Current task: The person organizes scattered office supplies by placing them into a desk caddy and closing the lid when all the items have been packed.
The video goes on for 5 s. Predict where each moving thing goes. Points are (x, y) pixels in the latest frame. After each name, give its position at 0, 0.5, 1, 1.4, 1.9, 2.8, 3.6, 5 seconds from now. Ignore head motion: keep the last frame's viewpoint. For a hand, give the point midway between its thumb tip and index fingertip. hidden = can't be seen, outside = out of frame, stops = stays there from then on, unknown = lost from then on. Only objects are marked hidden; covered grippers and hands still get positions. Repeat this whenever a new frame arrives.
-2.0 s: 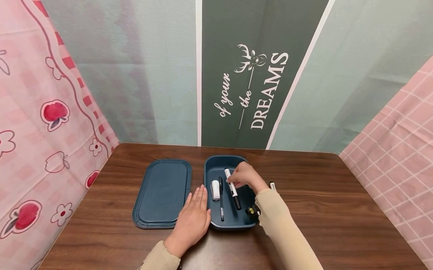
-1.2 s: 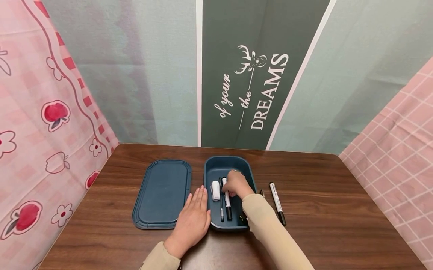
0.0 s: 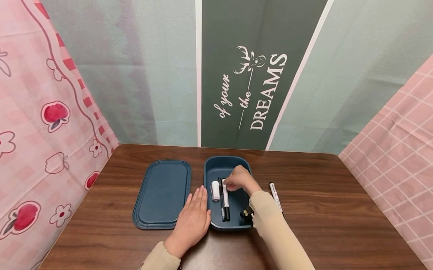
right hand: (229, 186) (236, 172) (262, 167) (269, 178) (281, 190) (280, 194) (281, 196) (287, 190)

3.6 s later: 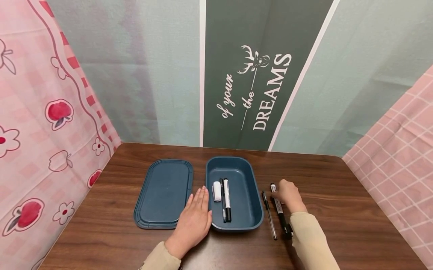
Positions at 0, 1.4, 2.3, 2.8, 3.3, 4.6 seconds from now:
white marker with black cap: (279, 205) (285, 201) (281, 182) (264, 179) (248, 179) (235, 197)
right hand: (283, 198) (289, 192) (283, 174) (267, 170) (250, 169) (239, 189)

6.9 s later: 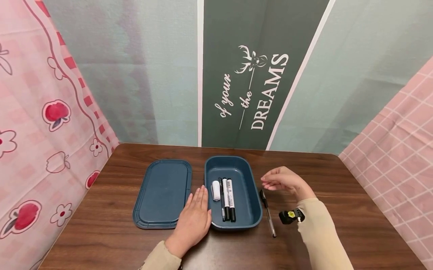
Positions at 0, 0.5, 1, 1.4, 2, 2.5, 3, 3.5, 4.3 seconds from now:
clear pen with black cap: (268, 212) (268, 213) (269, 211) (269, 210) (270, 210) (272, 205) (275, 193) (258, 178) (235, 190)
right hand: (267, 182) (274, 199) (272, 200) (271, 200) (272, 200) (276, 194) (280, 181) (262, 163) (237, 177)

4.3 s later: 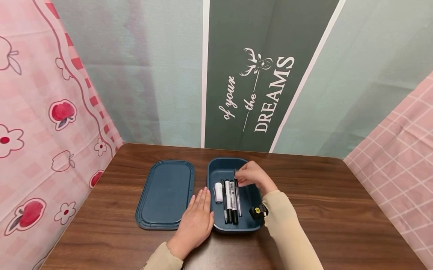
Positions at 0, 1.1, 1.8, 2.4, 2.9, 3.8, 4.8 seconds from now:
clear pen with black cap: (237, 193) (240, 205) stops
blue plastic lid: (166, 195) (166, 195) (166, 195) (166, 195) (166, 195) (164, 196) (163, 178)
left hand: (215, 204) (215, 205) (158, 202) (142, 216) (146, 215) (144, 215) (141, 199)
right hand: (240, 180) (243, 190) (220, 185) (182, 226) (184, 221) (186, 218) (194, 198)

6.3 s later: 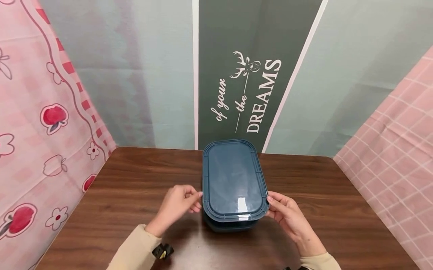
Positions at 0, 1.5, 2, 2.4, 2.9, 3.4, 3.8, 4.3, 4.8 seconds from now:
blue plastic lid: (234, 179) (248, 178) (266, 167) (248, 171) (232, 190) (229, 193) stops
left hand: (207, 197) (266, 157) (280, 138) (231, 151) (208, 184) (205, 188) (204, 186) (205, 187) (211, 170)
right hand: (269, 199) (273, 190) (260, 191) (273, 187) (262, 193) (259, 198) (257, 201) (256, 199) (252, 180)

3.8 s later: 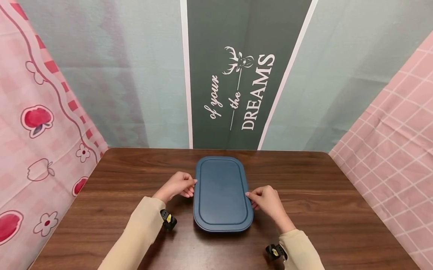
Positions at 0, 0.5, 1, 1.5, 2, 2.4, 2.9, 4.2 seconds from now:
left hand: (198, 186) (200, 187) (205, 169) (223, 173) unknown
right hand: (252, 199) (252, 198) (247, 179) (230, 170) (229, 170) (233, 173) (233, 194) (230, 215)

